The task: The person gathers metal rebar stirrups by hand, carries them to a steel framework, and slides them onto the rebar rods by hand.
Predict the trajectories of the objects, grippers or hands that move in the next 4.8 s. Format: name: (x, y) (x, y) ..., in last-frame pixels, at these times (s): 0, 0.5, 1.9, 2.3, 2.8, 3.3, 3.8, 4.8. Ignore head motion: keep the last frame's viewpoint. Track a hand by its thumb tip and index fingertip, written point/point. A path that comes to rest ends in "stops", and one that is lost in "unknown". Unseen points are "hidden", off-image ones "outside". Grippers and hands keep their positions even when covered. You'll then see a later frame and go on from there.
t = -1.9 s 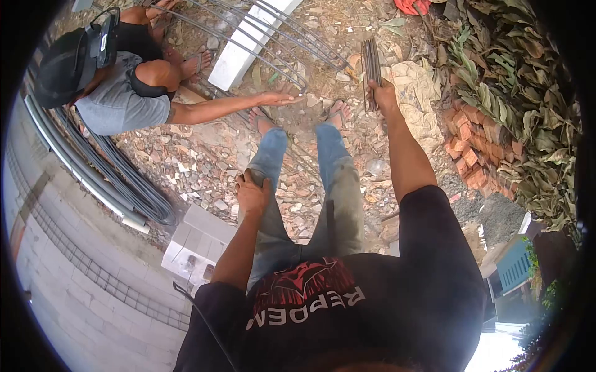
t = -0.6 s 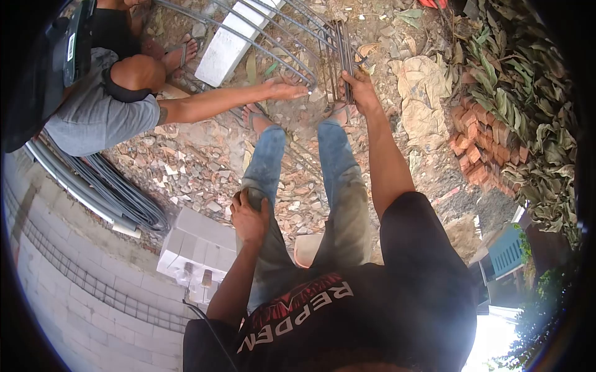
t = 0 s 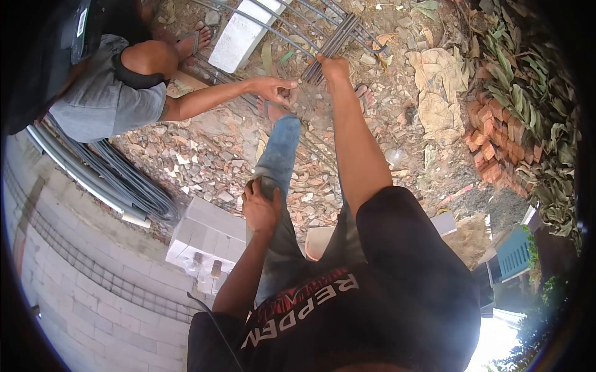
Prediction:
bundle of rusty rebar stirrups: (332, 48) (323, 29) outside stops
long hooked rebar rods: (289, 20) (289, 20) (295, 17) (273, 3) (267, 5) (263, 1) outside outside
left hand: (276, 190)/(258, 178) (275, 190)/(256, 178) (316, 45)/(321, 47) (316, 46)/(331, 46) (307, 46)/(315, 50) (292, 48)/(308, 51) (305, 99)/(296, 100) unknown
right hand: (319, 56)/(320, 60) (302, 36)/(313, 40) (338, 31)/(341, 31) (335, 19)/(338, 35) (331, 21)/(336, 31) (338, 15)/(342, 23) (416, 80)/(419, 73) (567, 133)/(558, 122)

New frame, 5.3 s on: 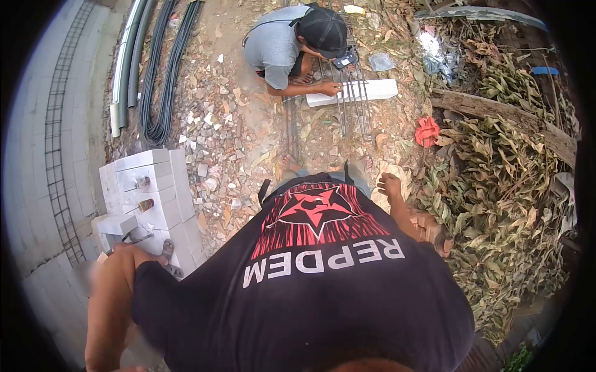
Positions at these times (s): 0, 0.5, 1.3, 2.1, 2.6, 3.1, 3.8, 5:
left hand: outside (274, 179)/(275, 170) (271, 176)/(270, 176) (250, 181)/(251, 179) (186, 152)/(190, 154) (191, 114)/(195, 117) (174, 26)/(176, 30) outside
right hand: (378, 173)/(377, 173) (363, 198)/(362, 198) (385, 168)/(383, 169) (375, 149)/(373, 151) (285, 123)/(287, 125) (261, 105)/(265, 110) (247, 3)/(248, 8) unknown

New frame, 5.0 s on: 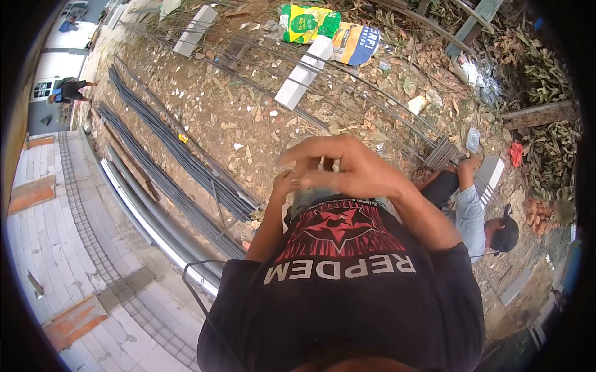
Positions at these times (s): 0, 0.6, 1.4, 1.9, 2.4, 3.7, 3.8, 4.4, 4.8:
left hand: (294, 175)/(297, 175) (289, 101)/(287, 102) (288, 118)/(287, 117) (390, 131)/(385, 130) (360, 123)/(355, 125) (337, 105)/(335, 102) (340, 104)/(338, 102) (347, 93)/(345, 95) (330, 94)/(329, 95)
right hand: (315, 180)/(299, 165) (88, 191)/(88, 176) (375, 211)/(373, 208) (434, 208)/(432, 206) (420, 222)/(417, 221) (383, 200)/(382, 198) (384, 199)/(383, 197) (375, 198)/(372, 198) (385, 185)/(383, 186)

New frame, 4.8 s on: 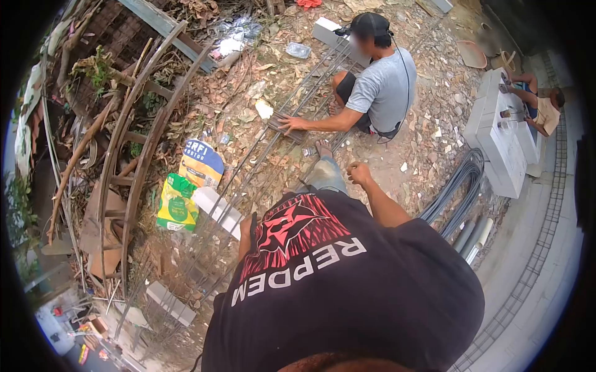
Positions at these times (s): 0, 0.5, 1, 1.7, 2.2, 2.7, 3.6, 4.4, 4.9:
bundle of rusty rebar stirrups: (288, 127) (288, 127) (288, 127) (278, 138) (279, 142) (278, 145) (278, 146) (273, 153) (271, 154)
single rebar stirrup: hidden hidden hidden (283, 132) (300, 106) (301, 105) (307, 98) stops
single rebar stirrup: hidden hidden hidden hidden (284, 132) (284, 132) (284, 132) (279, 134) (293, 117)
left hand: (255, 213)/(256, 213) (265, 221)/(268, 223) (273, 183)/(273, 186) (272, 141)/(278, 140) (270, 142)/(276, 138) (269, 146)/(274, 141) (269, 146)/(274, 142) (265, 153)/(269, 150) (264, 154)/(268, 151)
right hand: (347, 168)/(347, 169) (341, 167)/(341, 168) (320, 146)/(321, 145) (285, 134)/(287, 134) (303, 111)/(304, 110) (306, 109)/(308, 108) (311, 100)/(312, 97) (286, 137)/(285, 134) (299, 118)/(297, 117)

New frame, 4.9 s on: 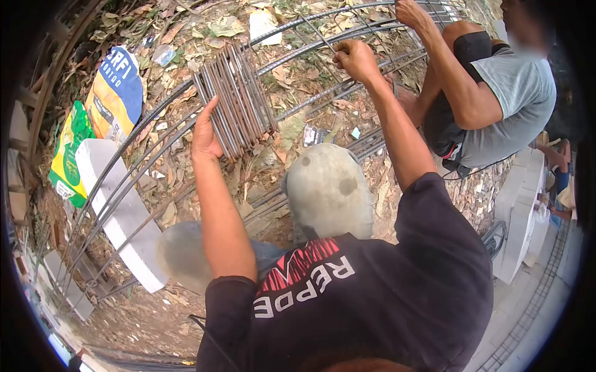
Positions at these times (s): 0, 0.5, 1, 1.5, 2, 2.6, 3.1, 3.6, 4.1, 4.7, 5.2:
bundle of rusty rebar stirrups: (234, 102) (232, 102) (211, 117) (219, 117) (218, 117) (218, 116) (219, 115) (216, 119) stops
single rebar stirrup: (326, 45) (329, 46) (329, 46) (329, 46) (327, 42) (368, 31) (373, 33) (363, 31) hidden hidden hidden
single rebar stirrup: hidden (254, 94) (238, 99) (241, 97) (325, 50) (358, 36) (355, 43) (372, 35) (372, 35) (372, 35) hidden
single rebar stirrup: hidden hidden hidden hidden hidden hidden hidden hidden (271, 77) (293, 60) (342, 48)
left hand: (215, 98)/(231, 95) (219, 97)/(234, 95) (206, 113)/(214, 115) (204, 110)/(219, 112) stops
right hand: (340, 52)/(336, 51) (248, 98)/(261, 98) (242, 103)/(251, 102) (242, 103)/(249, 101) (337, 55)/(344, 51) (377, 43)/(378, 40) (377, 47)/(383, 37) (304, 75)/(305, 70) (282, 84)/(286, 84) (296, 70)/(303, 70) (346, 55)/(348, 54)

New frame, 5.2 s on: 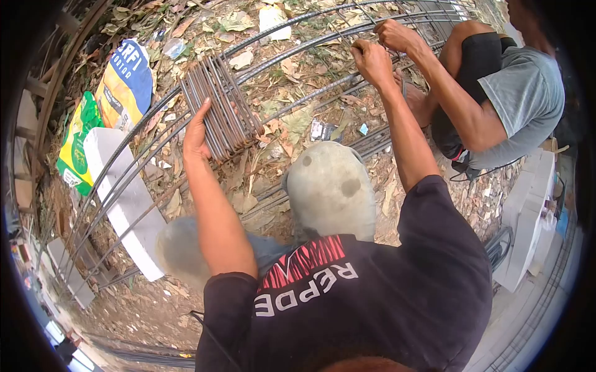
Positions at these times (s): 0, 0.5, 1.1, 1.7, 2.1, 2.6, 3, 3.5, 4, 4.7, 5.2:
bundle of rusty rebar stirrups: (221, 108) (222, 108) (201, 120) (201, 120) (204, 118) (204, 120) (202, 120) (201, 122) (202, 121) (159, 152) (159, 160)
single rebar stirrup: hidden (242, 97) (227, 97) (285, 57) (384, 29) (389, 41) (383, 30) (383, 30) (383, 30) hidden hidden
single rebar stirrup: hidden hidden hidden hidden hidden hidden hidden hidden hidden (168, 144) (219, 100)
left hand: (209, 98)/(226, 100) (210, 99)/(225, 101) (200, 117)/(205, 120) (200, 113)/(208, 117) (199, 113)/(208, 114) (199, 112)/(206, 115) (198, 112)/(208, 115) (198, 112)/(207, 116) (197, 112)/(205, 115) (164, 153)/(170, 152) (158, 161)/(165, 156)
right hand: (353, 49)/(355, 48) (243, 105)/(252, 103) (241, 104)/(249, 104) (297, 71)/(298, 72) (394, 44)/(395, 42) (400, 60)/(400, 61) (365, 60)/(368, 60) (325, 68)/(331, 67) (237, 109)/(247, 106) (175, 155)/(183, 150) (238, 105)/(245, 101)

